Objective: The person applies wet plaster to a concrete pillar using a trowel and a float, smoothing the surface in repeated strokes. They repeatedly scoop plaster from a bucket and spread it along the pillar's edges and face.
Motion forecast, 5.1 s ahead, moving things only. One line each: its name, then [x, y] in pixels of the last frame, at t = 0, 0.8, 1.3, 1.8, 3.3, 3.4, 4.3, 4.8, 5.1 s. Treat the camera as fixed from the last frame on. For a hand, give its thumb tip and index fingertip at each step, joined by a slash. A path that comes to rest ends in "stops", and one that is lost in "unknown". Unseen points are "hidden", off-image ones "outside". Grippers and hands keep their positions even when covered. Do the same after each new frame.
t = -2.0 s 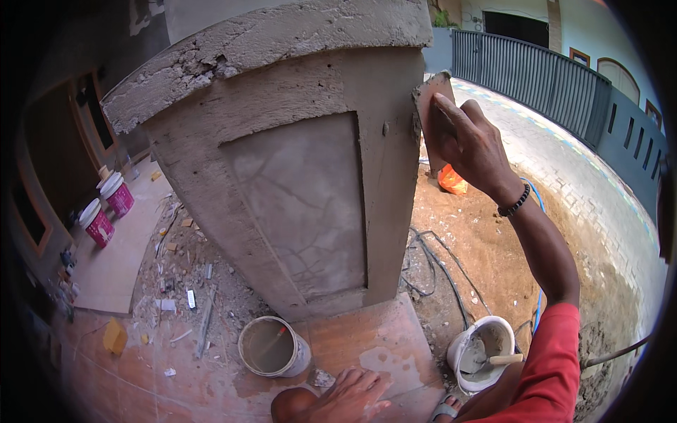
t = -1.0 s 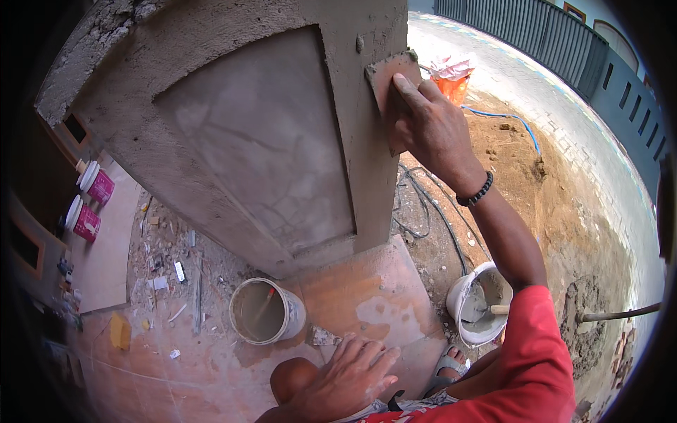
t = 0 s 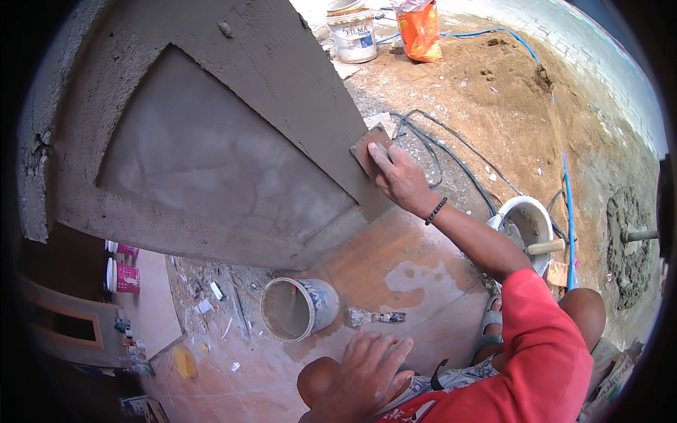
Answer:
small rectangular plastering float with wooden handle: [373, 152] [377, 130] [371, 159] [364, 162] [358, 165] [354, 164] [384, 219] [363, 183] [324, 151]
left hand: [406, 375]/[406, 341] [411, 378]/[411, 344] [411, 381]/[409, 352] [394, 391]/[391, 360] [400, 399]/[385, 374] [406, 397]/[391, 371] [385, 409]/[387, 372] [395, 408]/[386, 379] [386, 409]/[387, 377]
right hand: [383, 176]/[372, 147] [399, 142]/[372, 140] [383, 174]/[374, 143] [369, 178]/[370, 143] [363, 189]/[365, 156] [355, 185]/[357, 154] [388, 214]/[389, 205] [371, 179]/[373, 165] [331, 152]/[342, 137]

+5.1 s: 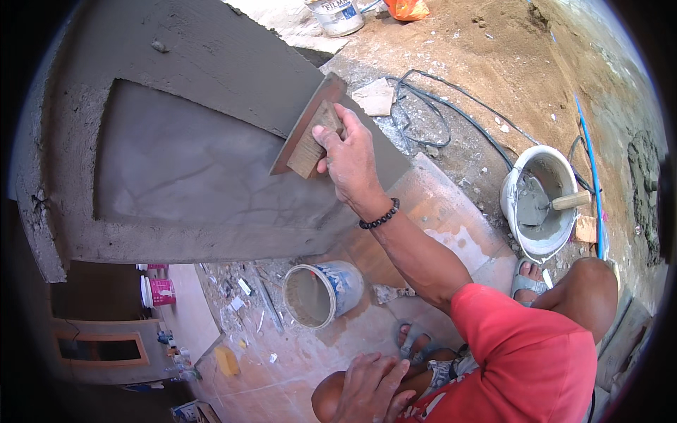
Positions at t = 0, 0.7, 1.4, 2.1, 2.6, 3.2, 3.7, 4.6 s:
small rectangular plastering float with wooden handle: [311, 129] [384, 180] [171, 58] [208, 10] [163, 6] [127, 8] hidden outside
left hand: [407, 397]/[405, 365] [413, 388]/[410, 356] [402, 347]/[393, 321] [411, 316]/[403, 289] [416, 289]/[411, 265] [412, 282]/[403, 260] [414, 282]/[406, 260] [415, 287]/[409, 265]
right hand: [317, 129]/[329, 110] [388, 171]/[388, 163] [174, 34]/[197, 21] [240, 13]/[187, 2] outside/[149, 16] outside/[109, 24] unknown

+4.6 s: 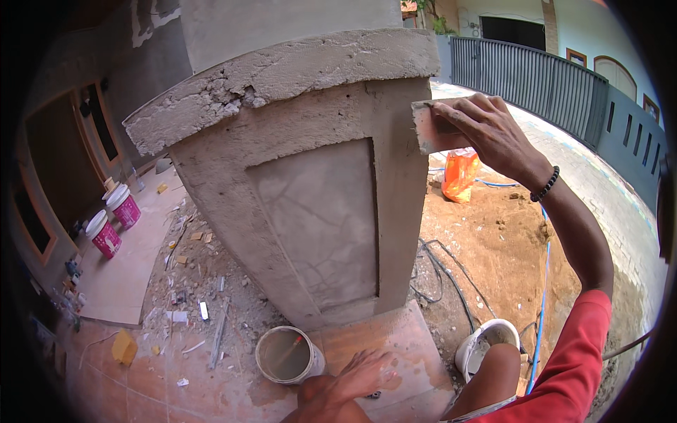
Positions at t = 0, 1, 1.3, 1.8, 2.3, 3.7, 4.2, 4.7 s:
small rectangular plastering float with wooden handle: [449, 125] [409, 213] [403, 168] [402, 266] [445, 172] [437, 176] [435, 116] [427, 100]
left hand: [395, 373]/[394, 359] [398, 384]/[395, 369] [399, 392]/[399, 374] [358, 324]/[357, 289] [322, 37]/outside [328, 75]/[300, 9] [336, 78]/[305, 10] [339, 79]/[309, 9]
right hand: [469, 127]/[437, 100] [413, 221]/[395, 203] [417, 176]/[399, 157] [406, 274]/[394, 261] [455, 182]/[439, 155] [449, 189]/[440, 177] [444, 122]/[442, 103] [438, 105]/[431, 87]

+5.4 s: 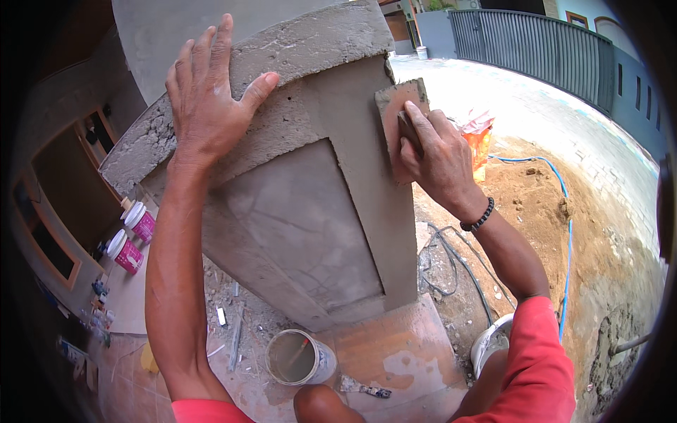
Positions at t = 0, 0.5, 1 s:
small rectangular plastering float with wooden handle: [404, 129] [394, 162] [379, 97]
right hand: [412, 143]/[412, 105] [402, 172]/[400, 138] [387, 104]/[393, 94]

